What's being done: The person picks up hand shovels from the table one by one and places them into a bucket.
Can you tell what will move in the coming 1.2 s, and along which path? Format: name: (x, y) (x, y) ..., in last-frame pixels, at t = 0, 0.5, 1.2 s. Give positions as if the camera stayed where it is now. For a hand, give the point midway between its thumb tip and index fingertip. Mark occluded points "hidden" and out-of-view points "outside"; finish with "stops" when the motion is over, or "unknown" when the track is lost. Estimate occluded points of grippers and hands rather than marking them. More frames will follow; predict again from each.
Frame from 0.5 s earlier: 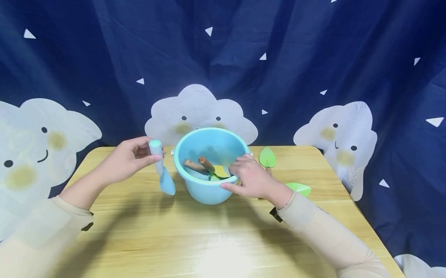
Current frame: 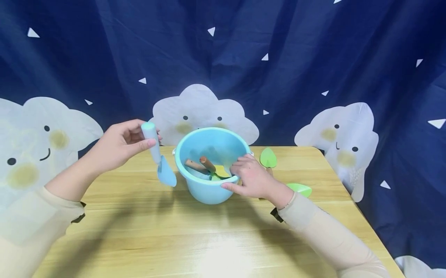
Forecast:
light blue toy shovel: (159, 157) (155, 143) hidden
left hand: (153, 139) (148, 122) unknown

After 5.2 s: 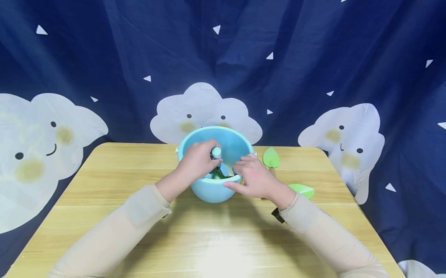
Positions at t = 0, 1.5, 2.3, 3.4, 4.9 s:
light blue toy shovel: (222, 164) (225, 170) stops
left hand: (219, 156) (223, 170) (226, 175) (226, 175) (209, 170)

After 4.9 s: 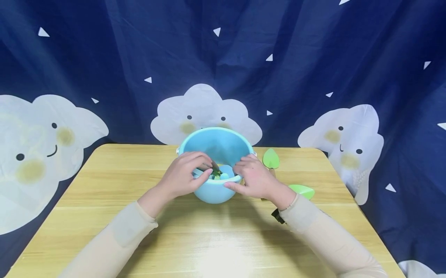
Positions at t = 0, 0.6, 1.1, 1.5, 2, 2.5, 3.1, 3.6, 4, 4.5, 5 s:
left hand: (210, 171) (204, 174) (204, 177) (202, 181) stops

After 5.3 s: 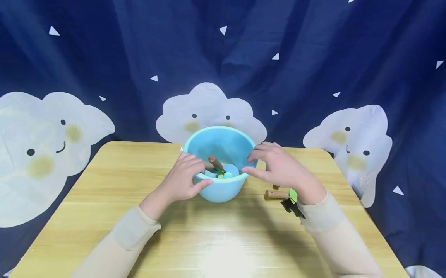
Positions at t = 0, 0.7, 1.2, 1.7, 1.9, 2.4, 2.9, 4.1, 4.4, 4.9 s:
green trowel with wooden handle: (288, 195) (288, 195) (288, 195) (288, 195) (288, 195) (286, 193) (287, 193) (287, 191) (287, 191) (270, 190)
right hand: (245, 170) (264, 172) (269, 178) (270, 188) (269, 191) (268, 195) stops

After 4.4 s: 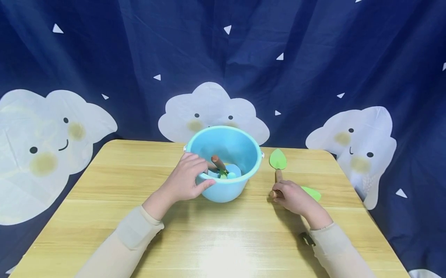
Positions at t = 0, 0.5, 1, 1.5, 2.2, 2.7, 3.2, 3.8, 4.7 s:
green trowel with wooden handle: (295, 195) (278, 194) (278, 192) (277, 188) (277, 194) (272, 193) (271, 186) (272, 177) (276, 162)
right hand: (274, 199) (273, 198) (271, 196) (271, 193) (268, 186) (269, 180) (270, 173) (275, 164) (284, 145)

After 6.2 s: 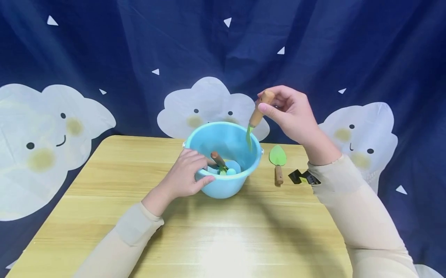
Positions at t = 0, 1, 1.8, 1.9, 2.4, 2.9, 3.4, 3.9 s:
green trowel with wooden handle: (253, 124) (235, 147) (232, 155) (232, 156) (233, 159) (231, 161) stops
right hand: (259, 103) (236, 135) (229, 144) (228, 146) (228, 152) (227, 155) (226, 156) (224, 155)

